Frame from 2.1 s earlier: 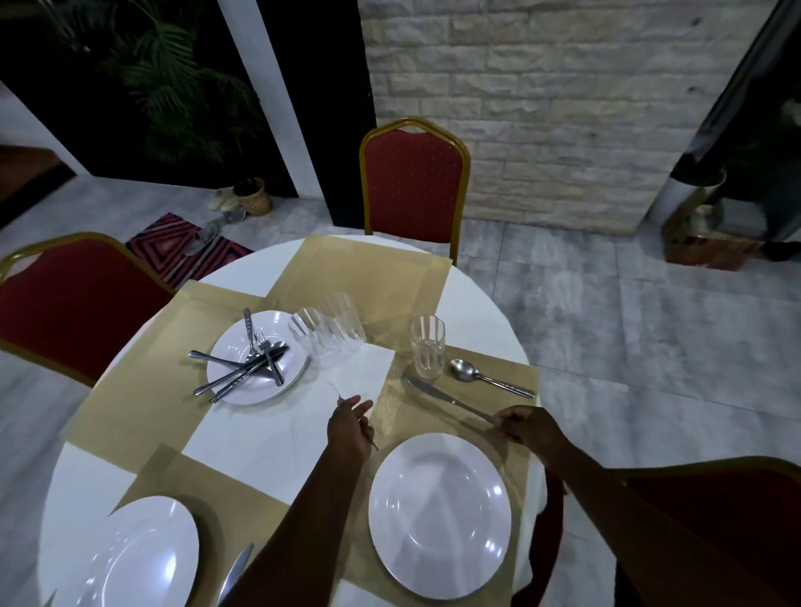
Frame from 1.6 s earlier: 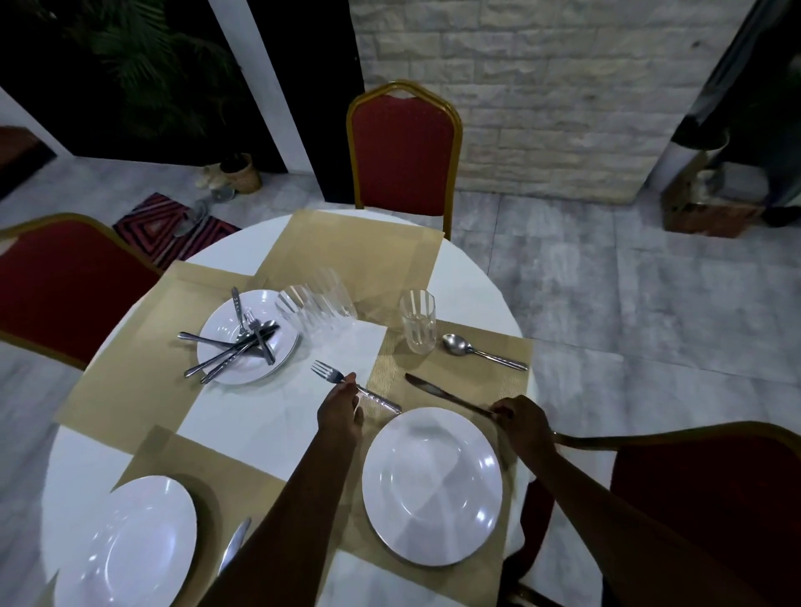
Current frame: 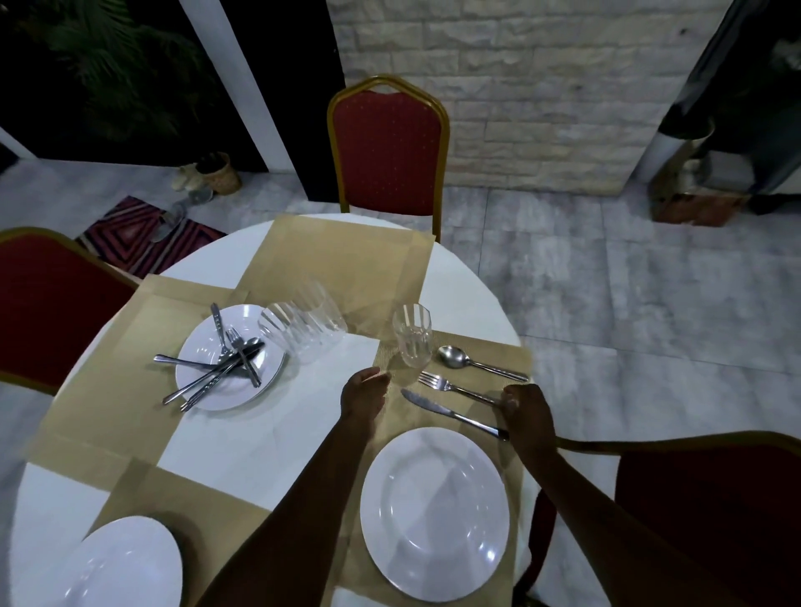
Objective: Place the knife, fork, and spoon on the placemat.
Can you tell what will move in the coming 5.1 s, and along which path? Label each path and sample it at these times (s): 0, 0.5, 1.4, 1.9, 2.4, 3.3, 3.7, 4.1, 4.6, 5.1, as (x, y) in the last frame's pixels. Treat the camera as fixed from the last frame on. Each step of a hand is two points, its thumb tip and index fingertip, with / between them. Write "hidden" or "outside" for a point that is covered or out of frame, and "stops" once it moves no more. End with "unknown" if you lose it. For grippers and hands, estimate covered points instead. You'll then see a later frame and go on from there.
clear drinking glass: (413, 334) (408, 327) (396, 326) stops
left hand: (393, 376)/(389, 373) (428, 347)/(402, 321) (408, 382)/(403, 375) (426, 418)/(420, 420) (445, 403)/(435, 378) (388, 427)/(397, 414) (386, 422)/(398, 409) (368, 458)/(390, 427) (385, 424)/(402, 398) (395, 408)/(410, 385)
right hand: (500, 403)/(501, 393) (472, 384)/(495, 382) (483, 399)/(491, 402) (494, 419)/(506, 419) (484, 403)/(500, 387) (510, 448)/(508, 429) (506, 472)/(502, 446) (504, 508)/(499, 449) (505, 454)/(506, 427) (501, 432)/(503, 413)

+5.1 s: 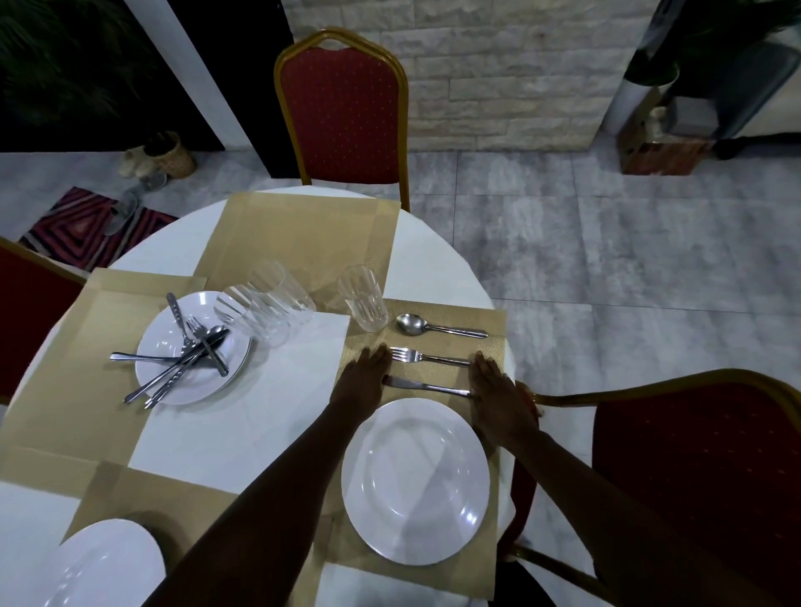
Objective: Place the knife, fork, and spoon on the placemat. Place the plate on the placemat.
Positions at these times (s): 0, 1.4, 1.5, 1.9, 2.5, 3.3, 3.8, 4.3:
left hand: (371, 383)/(384, 358) (471, 559)/(436, 509) (515, 601)/(475, 544) outside/(663, 555) outside (664, 116)/(626, 112) (533, 115)/(501, 121) (394, 146)/(365, 159)
right hand: (477, 395)/(479, 376) (570, 532)/(573, 460) (622, 600)/(618, 511) outside outside (787, 43)/(764, 4) (555, 52)/(520, 31) (401, 98)/(362, 83)

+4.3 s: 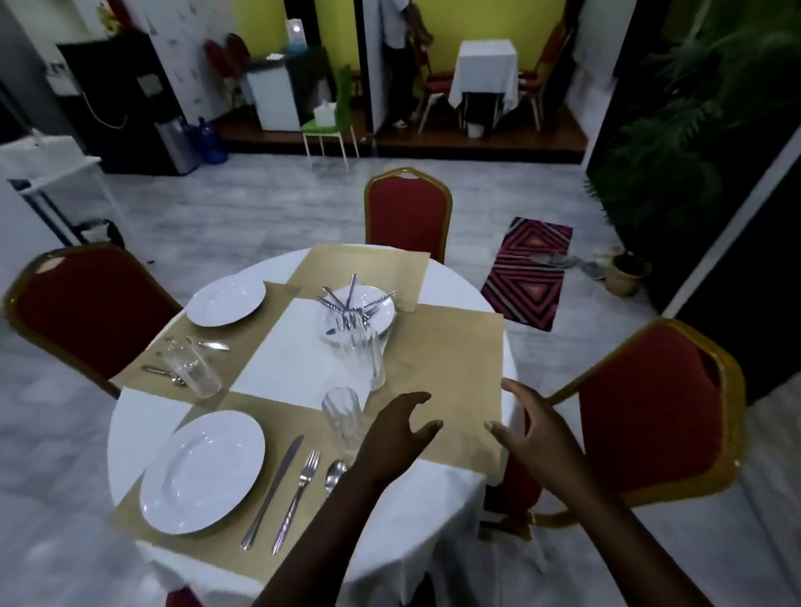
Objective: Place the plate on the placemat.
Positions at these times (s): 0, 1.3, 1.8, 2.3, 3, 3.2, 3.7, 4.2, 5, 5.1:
white plate holding cutlery: (355, 315) (355, 315) (355, 315) (344, 305) (282, 357) stops
white plate: hidden hidden hidden (350, 301) (350, 301) (350, 301) (350, 301) (358, 296) (416, 288) (431, 311)
silver table knife: hidden (348, 289) (348, 289) (334, 285) (261, 345) stops
silver fork: hidden (352, 317) (352, 317) (341, 309) (280, 362) (282, 363) hidden hidden (285, 367) (285, 367)
silver spoon: hidden (375, 302) (375, 302) (361, 291) (291, 337) (291, 340) hidden hidden (292, 339) (292, 339)
left hand: (439, 417)/(427, 390) (315, 314)/(307, 313) (317, 325)/(317, 326) (309, 323)/(303, 322) (247, 384)/(243, 384) (245, 387)/(240, 390) (312, 319)/(306, 315) (318, 311)/(317, 307) (366, 307)/(362, 298) (378, 325)/(374, 315)
right hand: (483, 416)/(499, 374) (389, 301)/(392, 302) (390, 305)/(392, 307) (375, 288)/(373, 287) (313, 329)/(316, 328) (315, 331)/(317, 327) (359, 297)/(362, 291) (393, 295)/(390, 293) (462, 284)/(453, 275) (477, 304)/(469, 295)

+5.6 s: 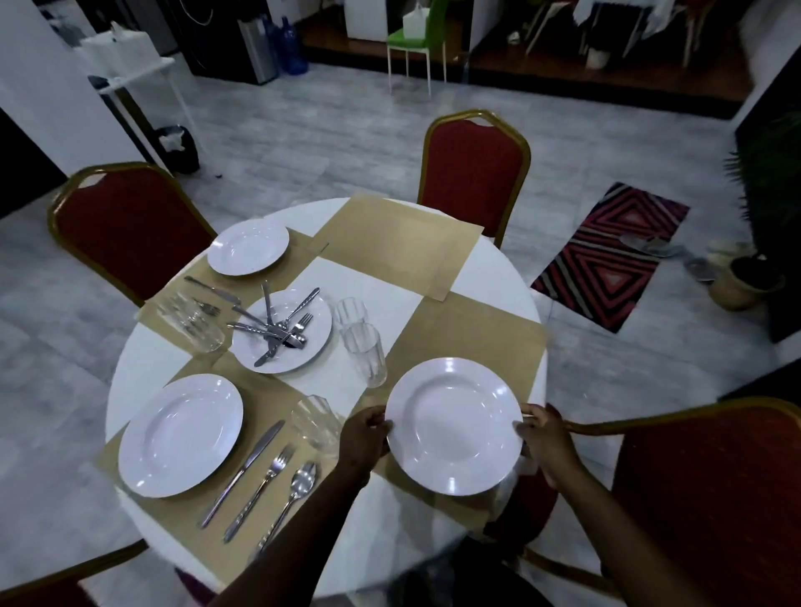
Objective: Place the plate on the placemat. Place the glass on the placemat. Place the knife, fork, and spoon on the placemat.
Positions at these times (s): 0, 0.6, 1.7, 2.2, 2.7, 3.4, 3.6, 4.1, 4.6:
clear drinking glass: (365, 354) (365, 354) (366, 347) (438, 297) (448, 280) stops
left hand: (387, 428)/(397, 411) (386, 442)/(392, 426) (397, 403)/(369, 399) (422, 359)/(400, 352) (429, 340)/(408, 335) (425, 308)/(406, 297) (400, 296)/(387, 285) (238, 328)/(235, 322) (231, 334)/(229, 333)
right hand: (513, 423)/(510, 410) (497, 418)/(491, 408) (356, 365)/(370, 334) (428, 301)/(448, 282) (436, 284)/(457, 269) (459, 263)/(465, 238) (430, 247)/(432, 225) (326, 257)/(326, 247) (301, 294)/(302, 294)

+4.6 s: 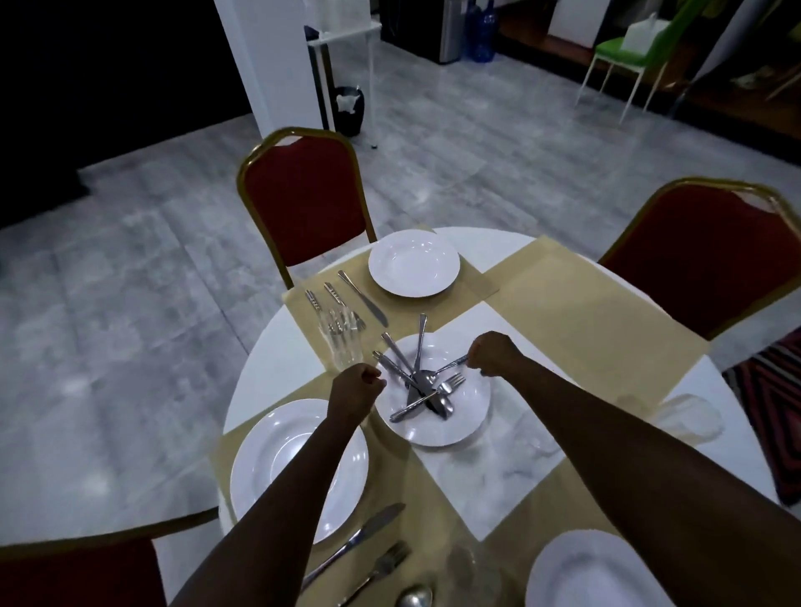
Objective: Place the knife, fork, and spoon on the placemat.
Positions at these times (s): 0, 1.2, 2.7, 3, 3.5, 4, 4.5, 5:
silver table knife: (418, 349) (415, 346) (401, 340) (403, 341) (426, 335) (574, 324) (689, 456) (690, 539)
silver fork: (427, 398) (427, 398) (432, 414) (437, 396) (483, 345) (714, 361) outside outside
silver spoon: (444, 368) (447, 358) (452, 389) (446, 405) (491, 352) (711, 372) outside outside
left hand: (383, 382)/(379, 376) (418, 334)/(411, 337) (400, 337)/(403, 341) (400, 330)/(406, 342) (421, 317)/(426, 336) (582, 309)/(578, 320) (717, 458)/(709, 453) (693, 548)/(689, 538)
right hand: (471, 361)/(468, 358) (449, 350)/(454, 352) (435, 421)/(436, 427) (442, 387)/(442, 390) (497, 335)/(499, 342) (759, 363)/(758, 368) outside outside

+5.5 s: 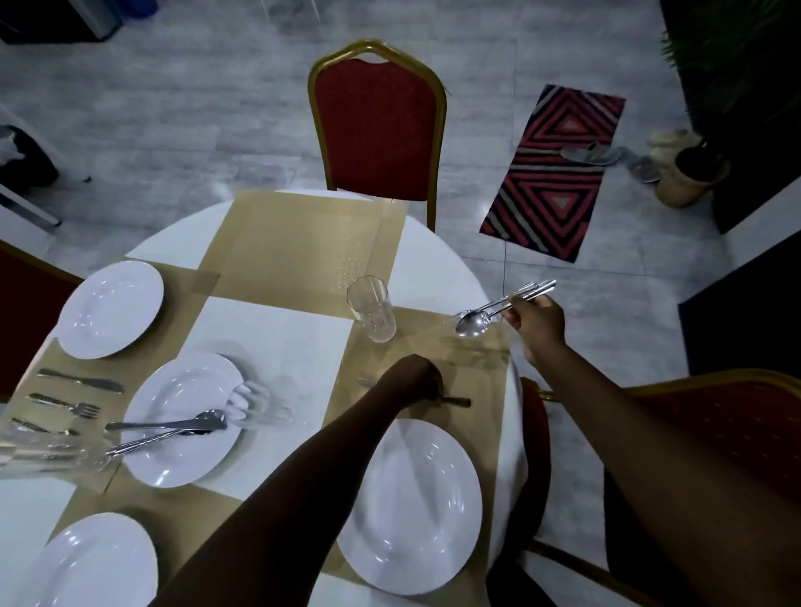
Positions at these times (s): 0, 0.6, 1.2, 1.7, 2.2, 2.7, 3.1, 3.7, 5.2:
silver table knife: (419, 393) (424, 392) (424, 392) (424, 392) (424, 392) (424, 392) (424, 392) (416, 396) (438, 406)
silver fork: (496, 303) (464, 330) (417, 361) (443, 368) (443, 369) (444, 357) (440, 357) (433, 374) (433, 374)
silver spoon: (499, 312) (479, 334) (496, 356) (486, 349) (450, 342) (445, 335) (440, 338) (440, 338) (432, 340)
left hand: (430, 401)/(433, 396) (417, 344)/(416, 347) (386, 360)/(385, 360) (437, 362)/(435, 369) (408, 356)/(412, 365) (409, 348)/(412, 353) (399, 343)/(398, 356) (359, 412)/(373, 383) (405, 401)/(406, 343)
right hand: (511, 297)/(513, 299) (492, 321)/(497, 321) (507, 346)/(511, 347) (499, 342)/(504, 346) (499, 345)/(505, 343) (488, 340)/(484, 338) (480, 358)/(475, 349) (472, 446)/(465, 427) (457, 368)/(462, 339)

